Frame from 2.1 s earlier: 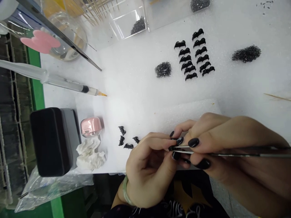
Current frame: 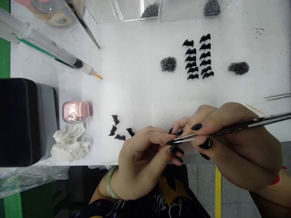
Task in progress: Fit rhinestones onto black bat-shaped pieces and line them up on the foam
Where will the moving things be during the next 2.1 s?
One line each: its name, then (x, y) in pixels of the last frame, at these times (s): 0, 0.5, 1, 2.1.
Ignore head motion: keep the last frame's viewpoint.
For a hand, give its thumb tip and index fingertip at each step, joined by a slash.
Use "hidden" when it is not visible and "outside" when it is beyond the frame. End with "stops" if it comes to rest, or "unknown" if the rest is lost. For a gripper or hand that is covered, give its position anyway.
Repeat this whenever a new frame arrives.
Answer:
black bat-shaped piece: (172, 143) (174, 139) (183, 156) (174, 33)
black bat-shaped piece: (113, 130) (113, 130) (113, 130) (109, 138)
left hand: (173, 148)/(180, 141) (173, 146)/(182, 139) (178, 166)/(196, 166) (113, 133)/(119, 126)
right hand: (175, 153)/(186, 133) (215, 124)/(216, 116) (207, 162)/(204, 172) unknown

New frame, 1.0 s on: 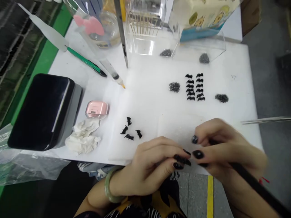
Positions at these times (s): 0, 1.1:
metal tweezers with yellow end: (246, 176) (270, 24)
black bat-shaped piece: (181, 159) (182, 70)
left hand: (178, 161)/(192, 159) (122, 133)/(128, 127)
right hand: (200, 159)/(198, 158) (220, 50)/(204, 68)

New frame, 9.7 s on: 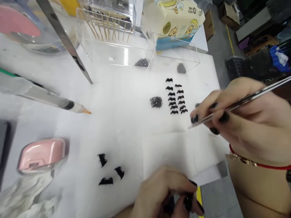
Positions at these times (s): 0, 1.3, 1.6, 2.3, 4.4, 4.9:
metal tweezers with yellow end: (248, 99) (219, 130) (219, 129) (226, 149) hidden hidden
left hand: (180, 192)/(199, 193) (153, 186)/(170, 177) (154, 182)/(163, 176) (154, 181)/(169, 175) unknown
right hand: (212, 116)/(215, 114) (181, 149)/(184, 151) (181, 150)/(184, 150) (191, 159)/(205, 164) unknown

